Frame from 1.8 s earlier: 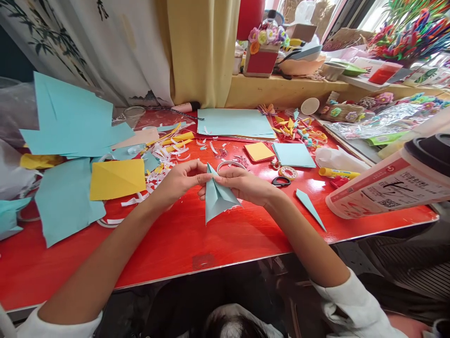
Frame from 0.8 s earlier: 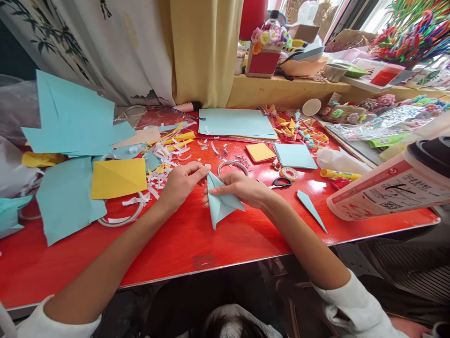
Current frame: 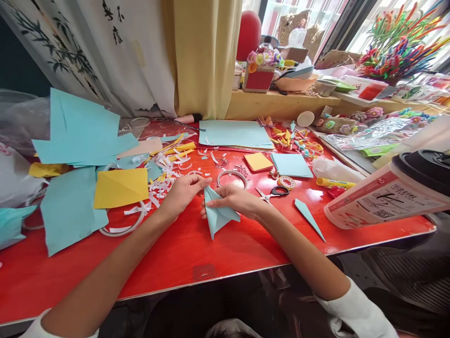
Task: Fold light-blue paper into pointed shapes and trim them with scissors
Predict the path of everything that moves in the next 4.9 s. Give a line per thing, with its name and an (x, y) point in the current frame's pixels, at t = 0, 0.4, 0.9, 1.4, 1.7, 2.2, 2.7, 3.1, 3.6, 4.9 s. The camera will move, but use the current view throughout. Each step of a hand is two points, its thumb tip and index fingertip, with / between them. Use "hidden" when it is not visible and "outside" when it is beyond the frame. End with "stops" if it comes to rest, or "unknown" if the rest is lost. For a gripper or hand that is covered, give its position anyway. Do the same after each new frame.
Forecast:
light-blue folded paper: (218, 212) (213, 209) (208, 199) (206, 195) (208, 189) (214, 185) (217, 186) (229, 180) (223, 176) (215, 172)
left hand: (213, 179)/(206, 190) (214, 181)/(206, 188) (213, 183)/(203, 190) (212, 180)/(206, 187) (211, 175)/(208, 185) (212, 176)/(210, 187) (220, 186)/(212, 192) (217, 202)/(226, 181) (213, 187)/(219, 185) (213, 180)/(205, 174)
right hand: (205, 207)/(204, 207) (203, 202)/(212, 206) (207, 201)/(219, 206) (211, 208)/(217, 210) (216, 202)/(216, 201) (214, 179)/(220, 185) (214, 180)/(217, 185) (223, 172)/(227, 177) (223, 181)/(219, 175) (208, 188)/(210, 182)

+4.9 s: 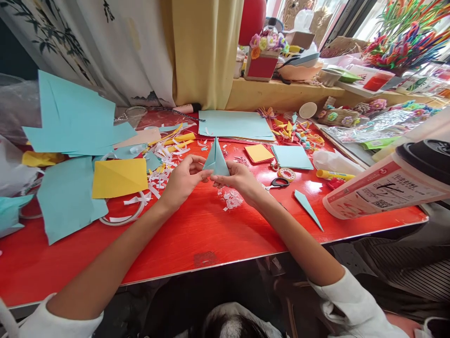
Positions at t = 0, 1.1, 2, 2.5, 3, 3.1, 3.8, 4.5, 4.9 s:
light-blue folded paper: (216, 161) (218, 153) (213, 163) (212, 163) (213, 164) (214, 164) (212, 165) (212, 172) (218, 167)
left hand: (214, 170)/(206, 164) (213, 169)/(215, 164) (213, 172)/(211, 175) (208, 168)/(205, 174) (208, 169)/(206, 173) (211, 169)/(206, 173) (212, 172)/(204, 156) (215, 169)/(211, 173) (212, 168)/(213, 163)
right hand: (209, 177)/(211, 172) (220, 163)/(217, 163) (217, 169)/(211, 168) (214, 168)/(209, 170) (211, 175)/(211, 172) (211, 174)/(212, 172) (209, 179)/(210, 178) (209, 178)/(212, 185) (215, 168)/(211, 174)

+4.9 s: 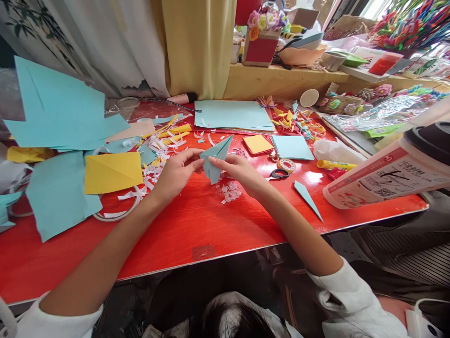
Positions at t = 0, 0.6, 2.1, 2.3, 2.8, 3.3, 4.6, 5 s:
light-blue folded paper: (214, 159) (208, 176) (207, 173) (206, 173) (204, 172) (204, 172) (203, 172) (205, 157)
right hand: (211, 159)/(208, 166) (208, 173)/(216, 178) (214, 163)/(212, 169) (216, 162)/(210, 160) (212, 162)/(214, 168) (217, 162)/(217, 164) (207, 170)/(213, 176) (206, 165)/(212, 168)

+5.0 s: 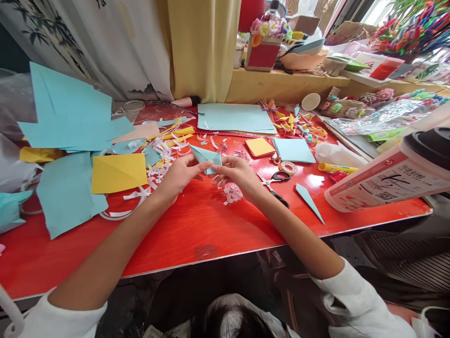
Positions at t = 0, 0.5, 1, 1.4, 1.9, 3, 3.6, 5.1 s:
light-blue folded paper: (207, 159) (207, 165) (214, 168) (216, 166) (218, 166) (218, 171) stops
right hand: (208, 167)/(214, 170) (208, 166)/(215, 172) (217, 162)/(218, 167) (219, 163)/(213, 161) (224, 162)/(219, 160) (216, 167)/(216, 167) (215, 165)/(217, 172) (214, 166)/(218, 173)

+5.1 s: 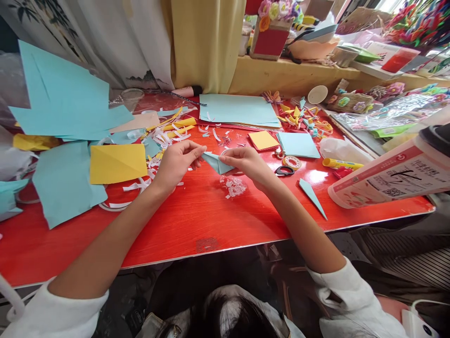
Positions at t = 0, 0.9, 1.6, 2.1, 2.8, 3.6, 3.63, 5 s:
light-blue folded paper: (218, 163) (217, 171) (217, 173) (216, 174) (217, 171) (216, 152) (216, 152) (215, 160)
left hand: (208, 149)/(206, 153) (210, 149)/(211, 162) (211, 147)/(205, 162) (207, 154)/(208, 164) (211, 151)/(208, 159) (221, 163)/(218, 154) (221, 163)/(219, 154) (217, 159)/(215, 155)
right hand: (218, 158)/(221, 165) (214, 170)/(223, 174) (215, 170)/(224, 173) (215, 173)/(223, 175) (215, 168)/(221, 171) (217, 158)/(218, 160) (217, 157)/(219, 159) (224, 160)/(215, 154)

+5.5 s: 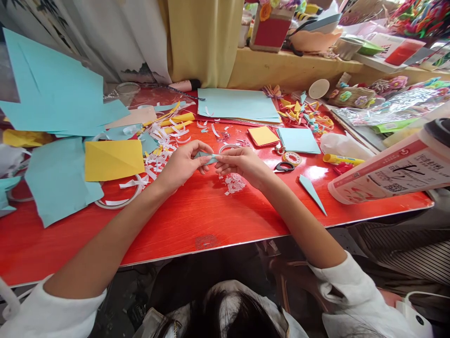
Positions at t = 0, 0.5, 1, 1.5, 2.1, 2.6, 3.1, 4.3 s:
light-blue folded paper: (210, 159) (209, 161) (210, 165) (207, 161) (205, 154) (216, 168) (218, 161) (222, 180)
left hand: (214, 158)/(213, 153) (212, 158)/(211, 157) (209, 161)/(208, 161) (206, 158)/(204, 158) (207, 151)/(207, 151) (221, 168)/(221, 171) (223, 164)/(213, 173) (209, 151)/(207, 161)
right hand: (215, 158)/(216, 162) (213, 159)/(214, 170) (214, 158)/(213, 174) (213, 154)/(212, 174) (220, 143)/(221, 158) (218, 145)/(226, 161) (214, 149)/(226, 165) (209, 171)/(214, 182)

